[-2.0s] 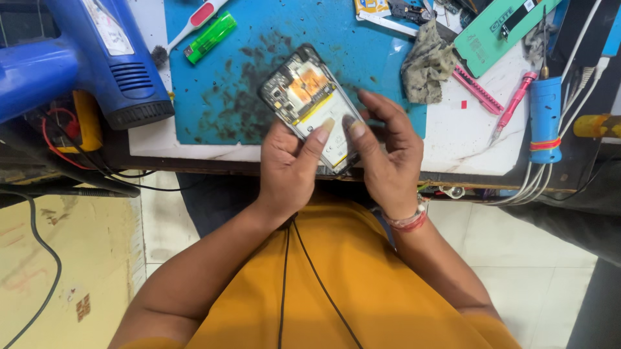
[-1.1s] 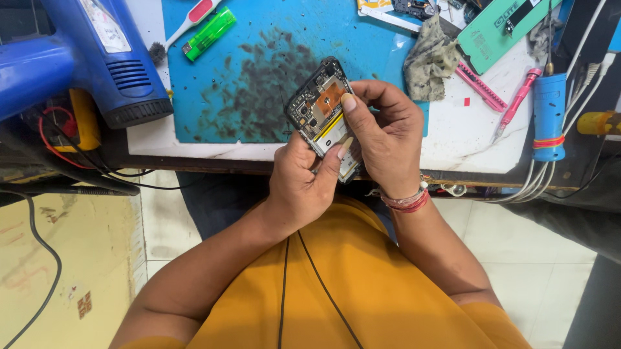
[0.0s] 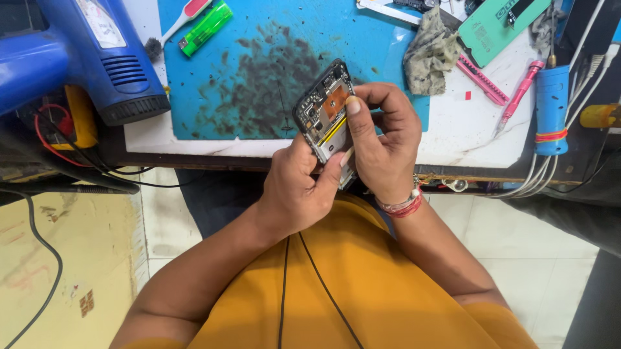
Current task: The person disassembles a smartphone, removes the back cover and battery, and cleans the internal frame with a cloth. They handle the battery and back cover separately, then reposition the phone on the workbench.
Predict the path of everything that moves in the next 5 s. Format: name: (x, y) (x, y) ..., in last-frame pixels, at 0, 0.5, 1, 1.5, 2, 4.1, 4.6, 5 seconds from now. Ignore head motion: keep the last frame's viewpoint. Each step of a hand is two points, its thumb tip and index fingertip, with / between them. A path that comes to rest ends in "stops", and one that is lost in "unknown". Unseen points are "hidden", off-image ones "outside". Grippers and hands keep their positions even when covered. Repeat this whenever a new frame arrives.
opened smartphone with white battery: (332, 124) (341, 120) (287, 110) (314, 95) (387, 86) (415, 122) (412, 84) (324, 99)
pale blue-white flat packet: hidden hidden hidden hidden hidden hidden (332, 93) (318, 68)
left hand: (340, 155)/(338, 129) (343, 146)/(344, 121) (291, 126)/(290, 102) (320, 141)/(329, 136) (316, 117)/(327, 122) unknown
right hand: (353, 102)/(353, 95) (362, 100)/(360, 97) (337, 139)/(360, 87) (327, 145)/(344, 94) (435, 114)/(385, 93) (463, 158)/(422, 121) (424, 133)/(435, 86) (527, 94)/(605, 111)

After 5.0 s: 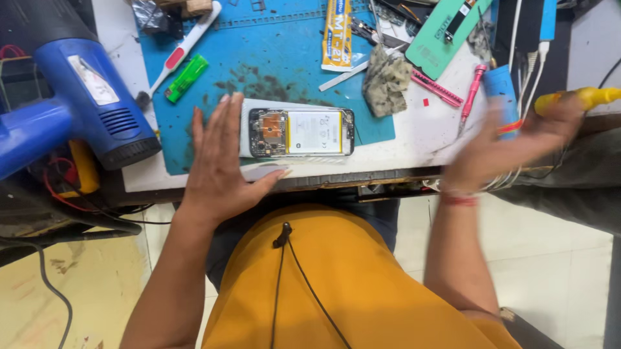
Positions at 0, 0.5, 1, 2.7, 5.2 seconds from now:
yellow squeeze bottle: (577, 100) (563, 70) (103, 72) hidden hidden
left hand: (283, 176)/(237, 99) (288, 170)/(241, 98) (290, 177)/(244, 107) (50, 163)/(125, 75) (175, 113)/(197, 100)
right hand: (483, 110)/(552, 118) (553, 63)/(588, 49) (186, 80)/(160, 42) unknown

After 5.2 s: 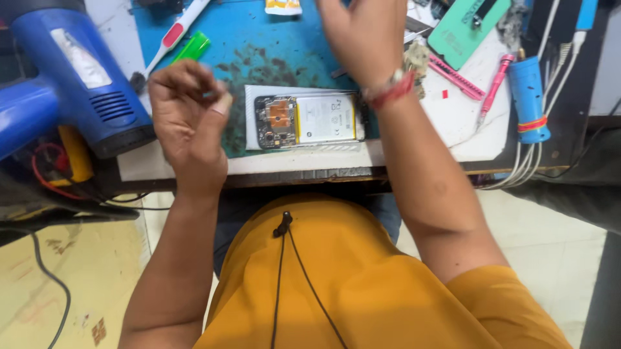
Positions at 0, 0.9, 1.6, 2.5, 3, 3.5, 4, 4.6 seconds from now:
small black speaker module: hidden hidden hidden hidden (413, 15) (363, 115) stops
left hand: (177, 84)/(201, 69) (222, 99)/(227, 86) (238, 98)/(234, 86) (308, 156)/(277, 85) (303, 145)/(278, 90) (343, 160)/(343, 143) (333, 152)/(345, 142) (342, 160)/(355, 139)
right hand: outside/(338, 5) (407, 39)/(420, 57) (390, 66)/(400, 67) (392, 6)/(394, 4) outside (369, 101)/(367, 92) (366, 106)/(364, 97) (365, 111)/(364, 98)

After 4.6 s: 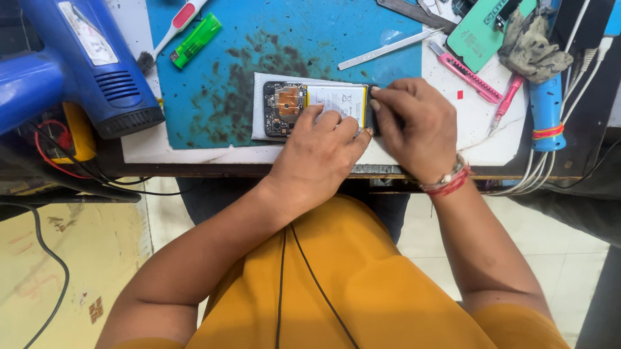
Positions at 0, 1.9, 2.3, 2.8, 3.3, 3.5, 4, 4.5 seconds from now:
dark phone back cover: hidden hidden outside (333, 6) stops
pink precision screwdriver: (506, 100) (506, 100) (506, 100) (506, 100) (506, 100) (506, 100) (517, 91) (530, 106)
pale grey-green handled brush: hidden hidden outside (323, 19) outside outside stops
left hand: (350, 153)/(365, 133) (355, 170)/(366, 125) (354, 172)/(361, 133) (348, 173)/(355, 138) (349, 174)/(357, 140) (321, 150)/(321, 115) (296, 139)/(268, 57) (306, 146)/(275, 61)
right hand: (378, 105)/(378, 91) outside (336, 38)/(330, 34) (354, 15)/(347, 4) outside (384, 34)/(381, 15) (499, 95)/(519, 90) (527, 105)/(532, 93)

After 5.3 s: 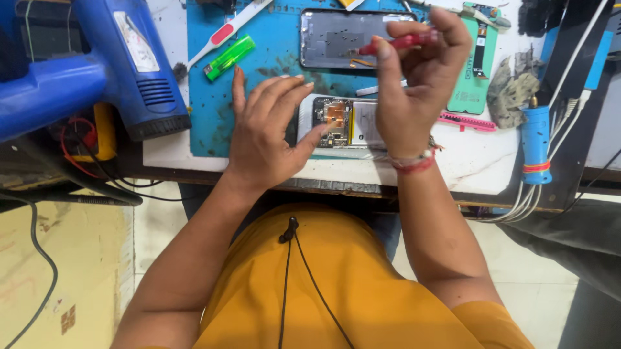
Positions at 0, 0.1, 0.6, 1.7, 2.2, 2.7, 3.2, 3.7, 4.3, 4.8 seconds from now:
dark phone back cover: (354, 39) (354, 39) (354, 39) (354, 39) (354, 39) (354, 39) (354, 39) (359, 38) (343, 61) (347, 40)
pink precision screwdriver: (398, 44) (390, 68) (401, 94) (405, 121) (539, 20) (588, 25) (463, 86) (424, 66) (395, 71) (415, 31)
black plastic motherboard cover: (536, 17) (536, 17) (536, 17) (536, 17) (500, 49) (465, 81) (430, 113) hidden hidden (451, 103)
left hand: (328, 130)/(309, 87) (324, 126)/(312, 93) (313, 112)/(308, 110) (305, 103)/(291, 113) (291, 102)/(287, 97) (277, 101)/(285, 74) (310, 115)/(304, 95) (310, 114)/(306, 97) stops
right hand: (381, 48)/(425, 21) (382, 72)/(422, 40) (406, 94)/(450, 62) (386, 123)/(394, 105) (525, 22)/(544, 13) (574, 0)/(560, 19) (446, 90)/(441, 84) (402, 78)/(424, 33) (372, 92)/(388, 60) (394, 45)/(398, 49)

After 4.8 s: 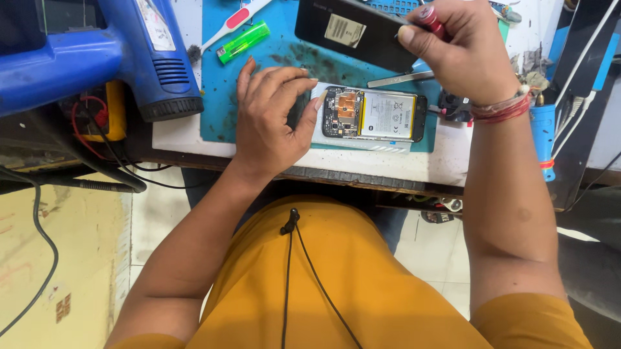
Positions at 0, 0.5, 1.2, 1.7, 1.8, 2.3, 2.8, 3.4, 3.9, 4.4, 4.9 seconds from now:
opened smartphone with white battery: (374, 114) (374, 114) (374, 114) (368, 111) (370, 111) (417, 91) (362, 125) stops
dark phone back cover: (357, 33) (356, 41) (265, 91) (243, 102) (245, 102) (246, 104) (256, 104) (295, 87) (352, 68) (398, 59) (403, 67)
pink precision screwdriver: (431, 20) (429, 12) (339, 147) (391, 113) (389, 104) (474, 83) (407, 174) (375, 194) (433, 129) (451, 107) (410, 100)
small black speaker module: (420, 118) (420, 118) (420, 118) (411, 134) (410, 137) (401, 152) hidden hidden hidden hidden hidden
left hand: (317, 101)/(313, 85) (316, 99)/(311, 83) (263, 83)/(265, 50) (174, 92)/(263, 60) (173, 93)/(265, 57) (174, 92)/(270, 63) (185, 85)/(282, 65) (245, 64)/(323, 52) (312, 49)/(348, 34) (373, 68)/(376, 57) (374, 78)/(375, 69)
right hand: (406, 36)/(410, 41) (401, 26)/(401, 34) (319, 140)/(324, 114) (372, 136)/(378, 88) (372, 136)/(378, 87) (437, 97)/(439, 94) (391, 166)/(373, 167) (344, 173)/(358, 149) (397, 127)/(398, 112) (432, 89)/(451, 67) (401, 105)/(410, 97)

